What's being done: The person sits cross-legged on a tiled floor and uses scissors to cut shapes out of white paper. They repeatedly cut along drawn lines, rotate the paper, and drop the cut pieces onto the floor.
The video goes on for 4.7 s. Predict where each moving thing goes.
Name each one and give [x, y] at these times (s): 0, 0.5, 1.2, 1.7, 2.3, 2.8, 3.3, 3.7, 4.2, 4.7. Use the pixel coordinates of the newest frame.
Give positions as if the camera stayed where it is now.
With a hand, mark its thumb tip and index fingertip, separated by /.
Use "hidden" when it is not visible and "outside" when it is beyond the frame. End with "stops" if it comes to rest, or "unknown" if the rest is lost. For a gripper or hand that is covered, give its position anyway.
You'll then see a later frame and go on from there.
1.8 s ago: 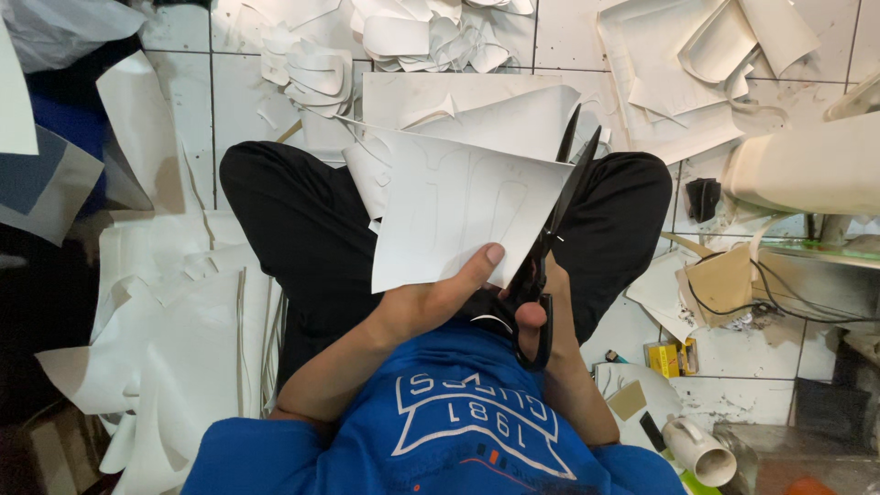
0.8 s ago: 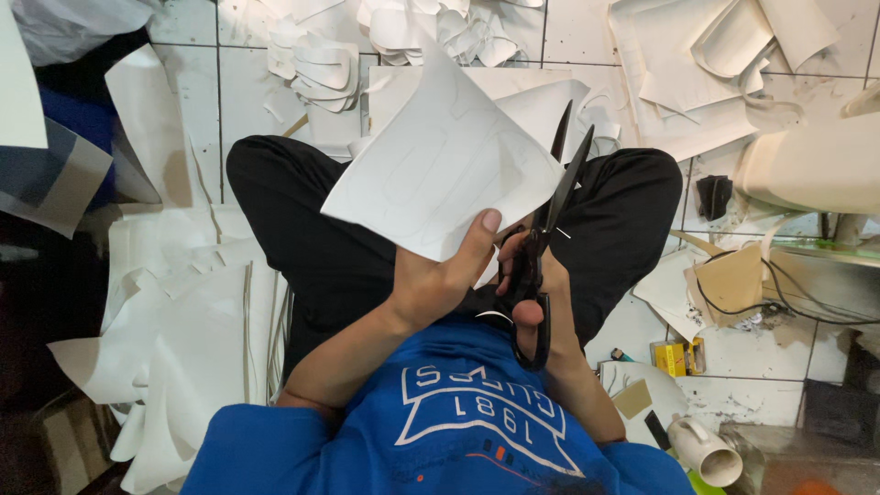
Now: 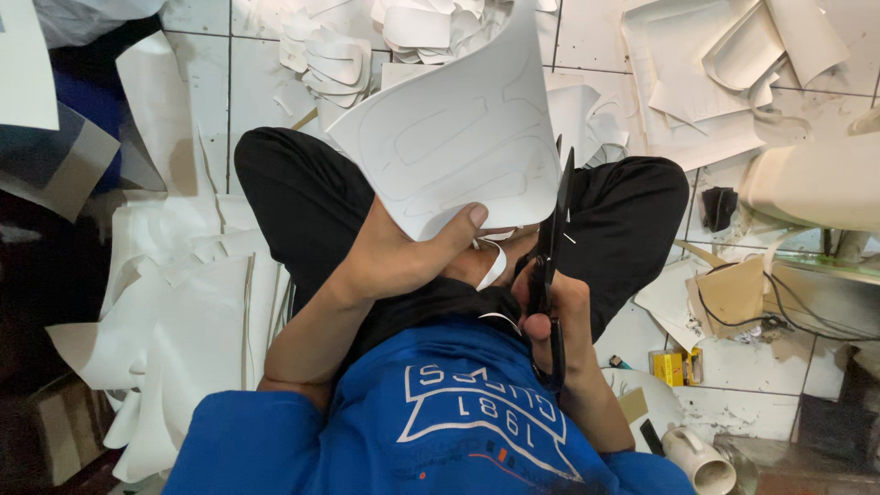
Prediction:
black scissors: [549, 257] [545, 261] [548, 261] [538, 257] [536, 260] [535, 274] stops
white paper sheet with drawn outlines: [454, 138] [461, 133] [486, 152] [529, 93] [520, 128] [536, 135] [556, 148] [566, 156] [567, 164] [578, 190]
left hand: [480, 210]/[470, 147] [470, 204]/[470, 147] [472, 220]/[493, 192] [531, 200]/[526, 162] [523, 212]/[497, 162] [524, 213]/[500, 134] [531, 223]/[518, 135] [524, 227]/[535, 126] [525, 212]/[520, 96] [530, 229]/[535, 134]
right hand: [534, 334]/[517, 307] [533, 341]/[522, 314] [535, 339]/[523, 312] [531, 322]/[510, 300] [534, 330]/[508, 274] [533, 335]/[510, 309] [535, 343]/[507, 309] [533, 346]/[516, 319] stops

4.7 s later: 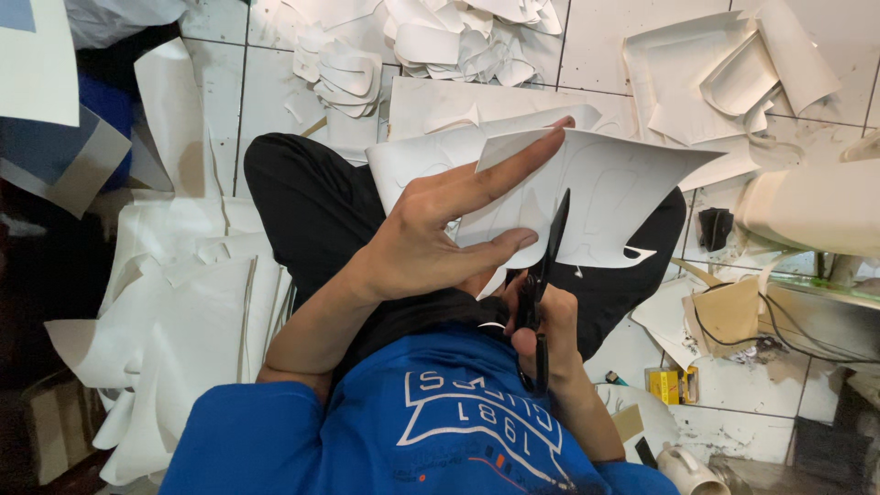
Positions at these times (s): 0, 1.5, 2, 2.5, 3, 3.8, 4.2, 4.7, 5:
black scissors: [538, 286] [578, 242] [687, 193] [520, 252] [525, 255] [527, 258] stops
white paper sheet with drawn outlines: [584, 195] [518, 131] stops
small rounded white paper cutout: hidden [500, 211] [528, 155] [468, 132] [495, 150] [525, 122] [541, 129] [553, 139] [561, 159]
left hand: [535, 235]/[544, 144] [502, 222]/[527, 132] [496, 236]/[460, 152] [506, 172]/[481, 132] [520, 188]/[510, 154] [524, 188]/[496, 128] [525, 198]/[509, 128] [517, 193]/[525, 113] [522, 204]/[538, 129]
right hand: [529, 345]/[515, 325] [556, 291]/[534, 278] [581, 188]/[604, 185] [514, 303]/[486, 247] [526, 313]/[498, 266] [523, 320]/[503, 294] [528, 317]/[509, 293] [521, 325]/[513, 312] [527, 330]/[501, 288]

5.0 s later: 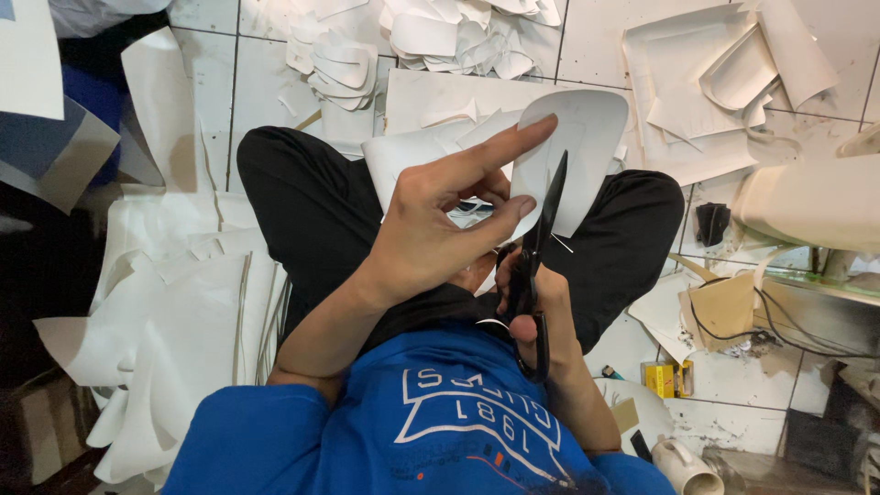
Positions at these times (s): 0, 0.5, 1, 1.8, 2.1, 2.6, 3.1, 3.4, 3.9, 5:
black scissors: [532, 261] [532, 263] [533, 270] [532, 272] [538, 272] [543, 265] [541, 265] [546, 268] stops
small rounded white paper cutout: [567, 158] [561, 160] [568, 189] [557, 204] [560, 209] [587, 204] [581, 198] [577, 204] [575, 199] [567, 179]
left hand: [526, 204]/[544, 127] [525, 207]/[530, 110] [531, 216]/[549, 146] [533, 196]/[536, 182] [529, 197]/[530, 177] [533, 210]/[524, 181] [532, 201]/[515, 202] [536, 207]/[518, 212] [539, 212]/[521, 214] [539, 226]/[520, 178]
right hand: [530, 332]/[501, 287] [520, 328]/[512, 312] [527, 329]/[511, 306] [550, 336]/[498, 288] [546, 331]/[514, 304] [557, 336]/[516, 307] [573, 337]/[520, 318] [577, 335]/[520, 311] [566, 335]/[524, 315] [580, 337]/[529, 319]

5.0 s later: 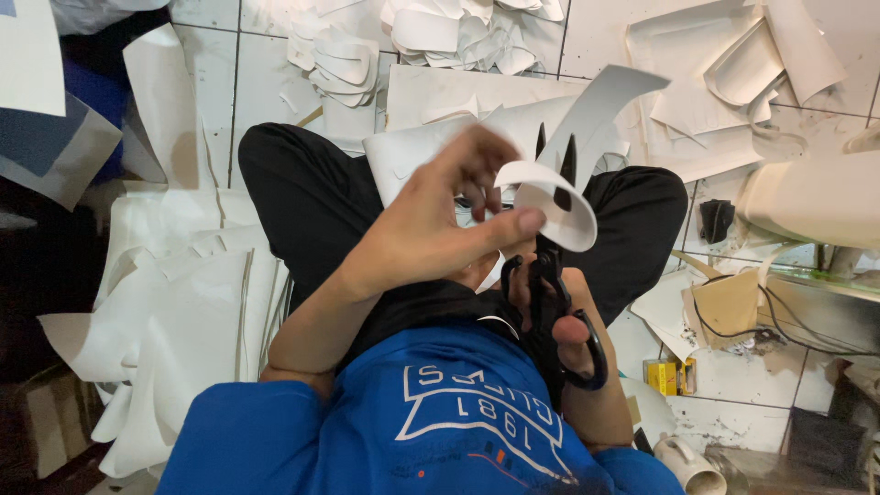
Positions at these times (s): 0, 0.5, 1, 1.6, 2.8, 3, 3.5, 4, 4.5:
black scissors: [549, 261] [552, 265] [550, 267] [544, 265] [556, 250] [563, 243] [556, 241] [546, 245] [570, 210]
small rounded white paper cutout: [567, 172] [545, 183] [547, 189] [545, 183] [546, 210] [546, 218] [513, 216] [469, 209] [478, 193]
left hand: [538, 220]/[519, 171] [528, 190]/[526, 128] [532, 196]/[540, 151] [536, 199]/[530, 147] [536, 228]/[547, 165] [537, 240]/[559, 178] [491, 231]/[541, 171] [444, 217]/[508, 172] [479, 205]/[482, 163]
right hand: [579, 333]/[528, 314] [579, 337]/[531, 310] [574, 337]/[524, 309] [546, 329]/[521, 304] [548, 314]/[521, 291] [562, 317]/[516, 295] [560, 308]/[530, 290] [554, 304]/[544, 300] [508, 252]/[539, 229]

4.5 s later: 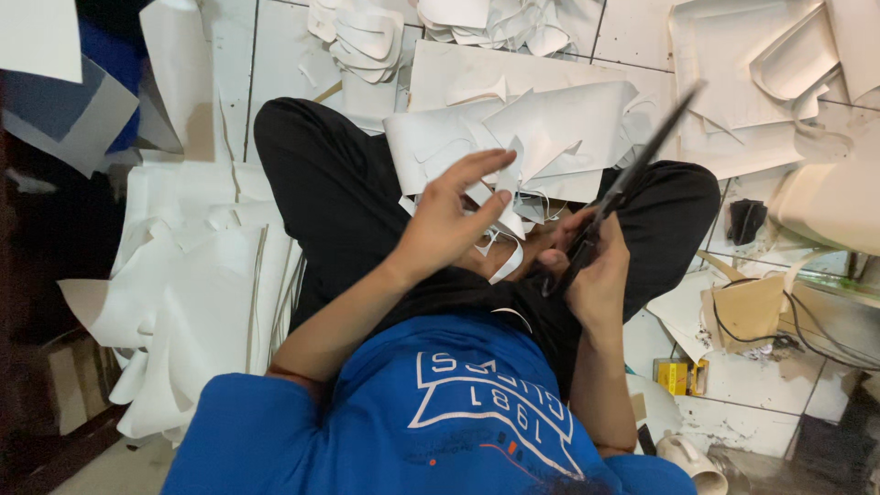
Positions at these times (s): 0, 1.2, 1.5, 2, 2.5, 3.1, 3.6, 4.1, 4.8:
black scissors: [602, 209] [632, 235] [654, 230] [610, 234] [537, 283] [541, 286] [549, 286] stops
white paper sheet with drawn outlines: [536, 127] [536, 127] [547, 123] [483, 46] [488, 90] [548, 161] [556, 187] [554, 195] [530, 214]
left hand: [506, 198]/[512, 153] [438, 106]/[417, 72] [531, 151]/[506, 113] [479, 66]/outside [516, 135]/[513, 95] [542, 189]/[542, 136] [558, 219]/[563, 171] [562, 231]/[568, 175] [553, 217]/[557, 159]
right hand: [533, 249]/[566, 226] [606, 246]/[636, 252] [625, 248]/[649, 260] [583, 256]/[585, 244] [517, 315]/[520, 299] [540, 348]/[514, 298] [545, 358]/[520, 301] [539, 352]/[524, 317] [538, 360]/[524, 327]

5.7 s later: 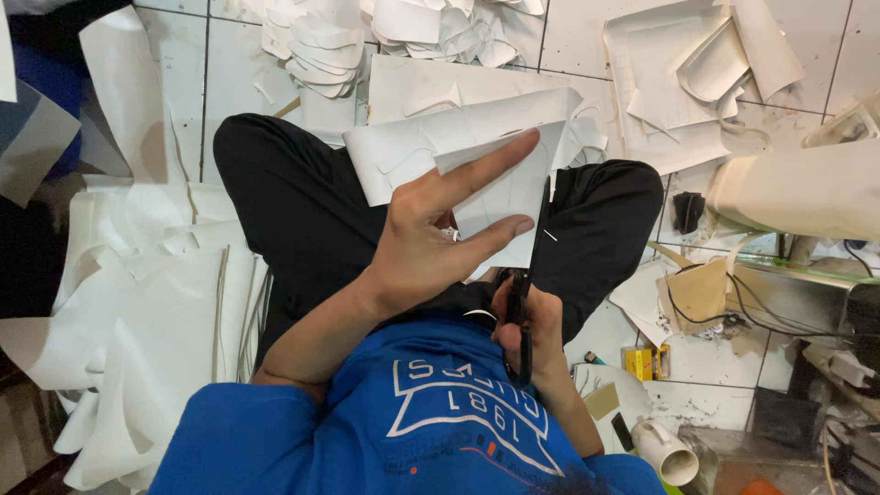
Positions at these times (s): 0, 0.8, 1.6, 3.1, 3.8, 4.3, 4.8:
black scissors: [527, 275] [528, 272] [536, 271] [534, 285] [517, 245] [506, 240] [515, 247]
white paper sheet with drawn outlines: [498, 193] [502, 213] [504, 239] [451, 234] [456, 149] [449, 142] [458, 170]
left hand: [530, 225]/[522, 143] [510, 186]/[463, 105] [527, 198]/[530, 193] [498, 207]/[489, 226] [518, 197]/[519, 159] [501, 162]/[490, 123] [506, 194]/[493, 162]
right hand: [511, 336]/[500, 317] [517, 335]/[500, 314] [523, 345]/[501, 309] [535, 356]/[527, 336] [524, 312]/[486, 302] [505, 297]/[481, 289] [510, 311]/[477, 279]

